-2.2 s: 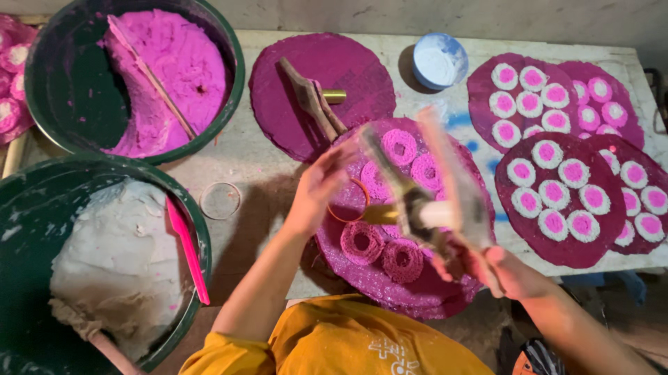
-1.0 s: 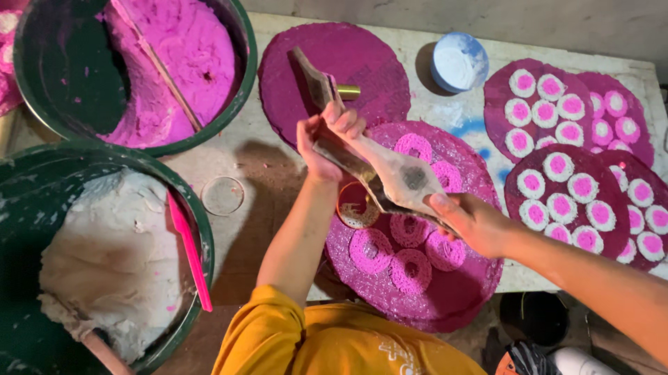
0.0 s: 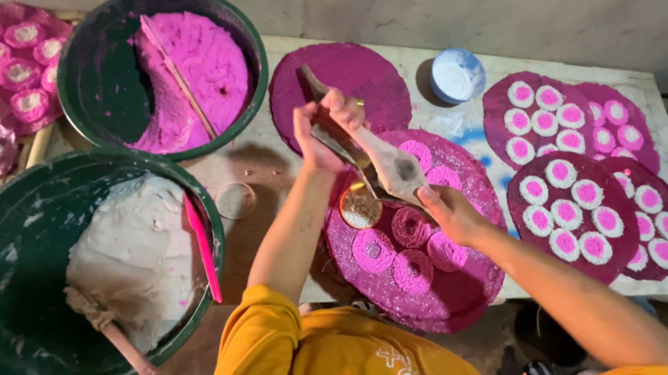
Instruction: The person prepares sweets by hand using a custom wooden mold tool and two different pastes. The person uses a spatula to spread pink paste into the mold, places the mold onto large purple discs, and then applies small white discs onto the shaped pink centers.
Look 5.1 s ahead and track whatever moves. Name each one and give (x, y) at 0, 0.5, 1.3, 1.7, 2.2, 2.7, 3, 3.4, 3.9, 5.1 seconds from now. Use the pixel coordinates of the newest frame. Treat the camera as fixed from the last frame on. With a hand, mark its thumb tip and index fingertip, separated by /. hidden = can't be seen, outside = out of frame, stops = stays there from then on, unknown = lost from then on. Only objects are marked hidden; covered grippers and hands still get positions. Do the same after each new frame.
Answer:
wooden lever press with brass nozzle and white plunger: (388, 175) (475, 189) (418, 236) (404, 228) (422, 216) (442, 198) (440, 181) (422, 169) (445, 142) (476, 167)
orange ring mold: (361, 206) (360, 212) (269, 204) stops
left hand: (313, 103)/(338, 108) (359, 240)/(369, 178) (321, 188)/(360, 163) (316, 166)/(345, 182) (334, 141)/(366, 161) (384, 134)/(401, 147) (379, 106)/(399, 122) (362, 103)/(378, 118) (383, 67)/(401, 82) (419, 103)/(433, 118)
right hand: (426, 189)/(427, 217) (524, 239)/(465, 226) (468, 251)/(448, 282) (441, 241)/(446, 269) (469, 232)/(455, 265) (480, 216)/(479, 248) (474, 199)/(470, 229) (454, 187)/(444, 196) (477, 164)/(468, 192) (504, 187)/(498, 197)

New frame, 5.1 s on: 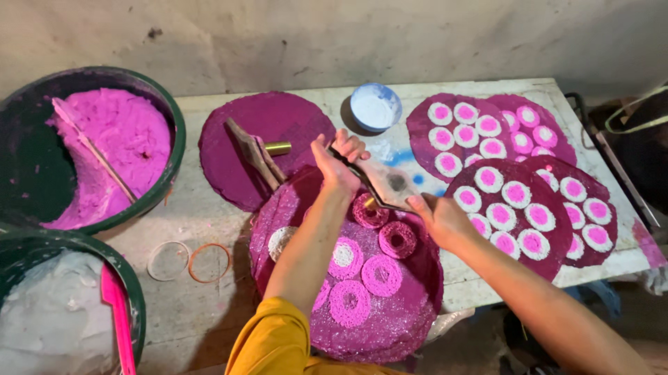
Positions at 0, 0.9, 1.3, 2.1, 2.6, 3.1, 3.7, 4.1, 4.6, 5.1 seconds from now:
wooden lever press with brass nozzle and white plunger: (386, 183) outside outside outside outside outside outside outside outside outside
wooden spatula coated in white paste: outside outside outside outside outside outside (106, 372) (10, 308) outside outside
left hand: (322, 135)/(338, 147) outside outside outside outside outside outside outside outside outside
right hand: (412, 197)/(416, 207) outside/(323, 373) outside outside outside outside outside outside outside outside

